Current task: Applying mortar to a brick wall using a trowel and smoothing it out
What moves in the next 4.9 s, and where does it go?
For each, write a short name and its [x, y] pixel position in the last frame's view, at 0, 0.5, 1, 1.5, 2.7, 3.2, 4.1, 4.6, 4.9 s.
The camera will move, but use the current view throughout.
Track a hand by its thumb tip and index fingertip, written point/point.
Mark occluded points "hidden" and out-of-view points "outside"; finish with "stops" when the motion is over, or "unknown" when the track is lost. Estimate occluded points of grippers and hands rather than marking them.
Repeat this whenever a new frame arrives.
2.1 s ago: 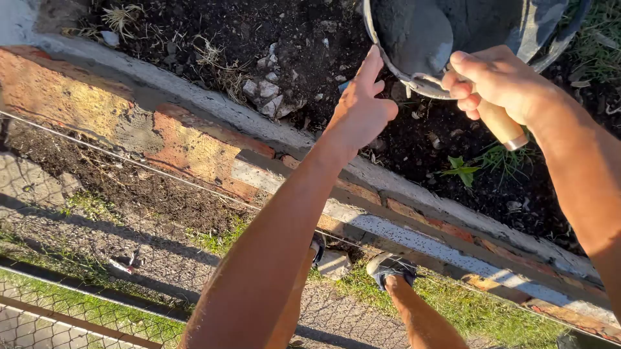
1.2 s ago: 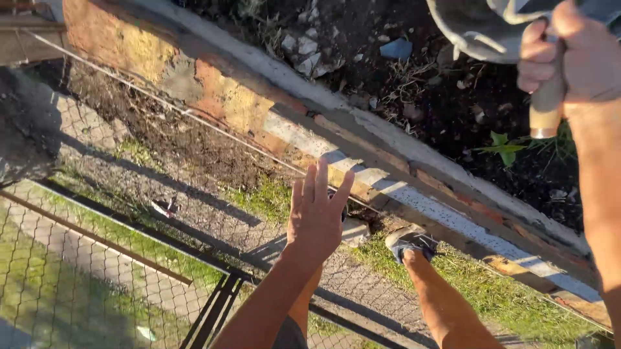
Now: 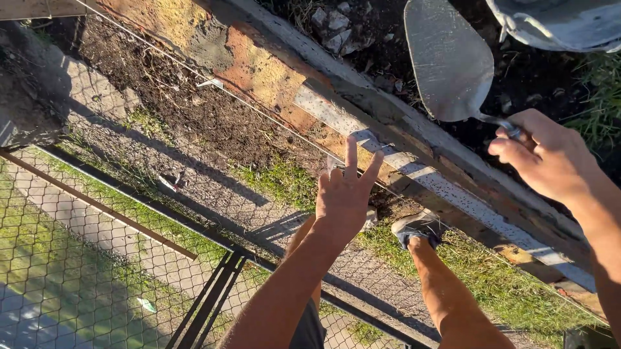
steel trowel with wooden handle: [464, 92] [453, 114] [431, 120] [433, 128] [417, 123] [451, 142] [475, 176] [422, 119] [421, 125]
left hand: [349, 191]/[379, 152] [376, 189]/[342, 147] [396, 188]/[358, 143] stops
right hand: [502, 140]/[506, 132] [499, 111]/[504, 132] [462, 106]/[472, 123] [461, 113]/[486, 135] [446, 113]/[472, 122] [483, 128]/[494, 146] [524, 164]/[542, 178] [449, 112]/[466, 130] [445, 120]/[473, 135]

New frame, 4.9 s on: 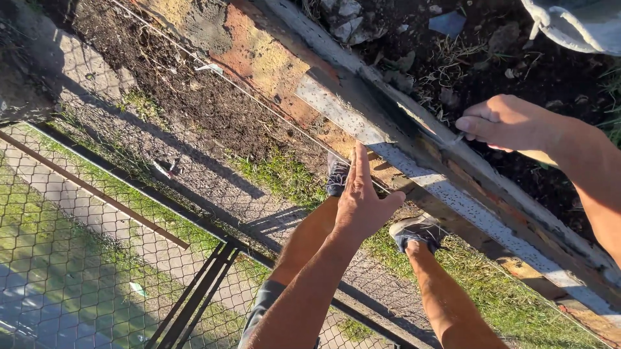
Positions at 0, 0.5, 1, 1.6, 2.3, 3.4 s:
steel trowel with wooden handle: [429, 126] [445, 146] [412, 114] [453, 140] [421, 137] [461, 179]
right hand: [455, 122]/[484, 140] [472, 138]/[480, 146] [437, 110]/[452, 132] [488, 139]/[494, 166] [457, 140]/[476, 151] [496, 187]/[498, 201]

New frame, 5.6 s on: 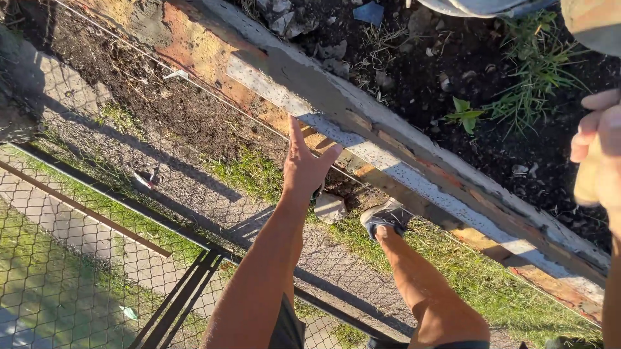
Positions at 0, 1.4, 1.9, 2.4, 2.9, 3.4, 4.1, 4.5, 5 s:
steel trowel with wooden handle: [600, 34] [434, 152] [433, 172] [455, 165] [401, 142] [464, 182] [372, 111] [382, 144] outside
right hand: [609, 105]/[589, 109] [477, 145]/[485, 141] [481, 172]/[499, 182] [504, 155]/[512, 163] [443, 140]/[480, 153] [519, 181]/[524, 181] [406, 96]/[432, 110] [427, 135]/[457, 147] outside

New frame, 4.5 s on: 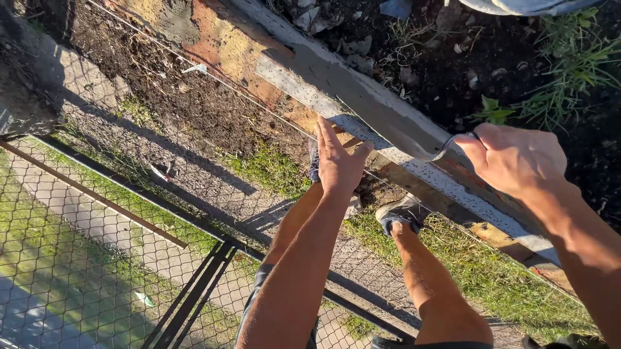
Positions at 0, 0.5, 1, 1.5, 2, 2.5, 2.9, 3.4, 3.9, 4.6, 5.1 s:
steel trowel with wooden handle: [409, 143] outside outside outside [471, 11] [428, 57] [426, 65] outside outside [415, 69] [396, 77]
right hand: [459, 136]/[489, 148] outside outside outside/[587, 24] [449, 112]/[460, 95] [488, 114]/[498, 94] [456, 130]/[462, 118] outside/[566, 8] [540, 18]/[575, 32] [416, 141]/[425, 130] [458, 83]/[456, 89]

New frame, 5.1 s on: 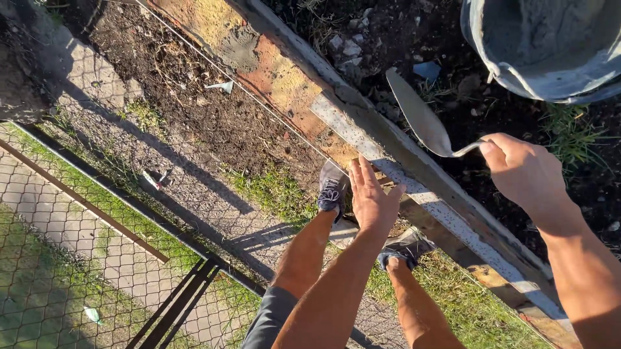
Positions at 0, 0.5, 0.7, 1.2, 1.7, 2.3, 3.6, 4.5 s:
steel trowel with wooden handle: [432, 131] [401, 122] [398, 126] [396, 133] [416, 160] [611, 63] [395, 146] [429, 177]
right hand: [490, 147]/[483, 150] [440, 118]/[443, 137] [437, 120]/[439, 138] [430, 127]/[441, 142] [457, 157]/[458, 173] [551, 179]/[543, 195] [427, 151]/[443, 164] [457, 183]/[477, 198]

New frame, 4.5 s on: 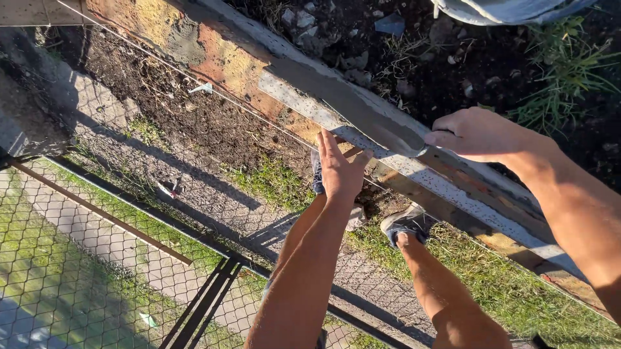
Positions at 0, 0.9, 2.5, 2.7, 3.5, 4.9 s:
steel trowel with wooden handle: [396, 138] outside hidden hidden [607, 166] [506, 196]
left hand: [370, 150]/[322, 129] [370, 150]/[327, 130] [389, 161]/[337, 141] [437, 188]/[386, 164] [434, 193]/[381, 167] [438, 188]/[386, 165]
right hand: [424, 138]/[452, 151] outside/[577, 24] unknown

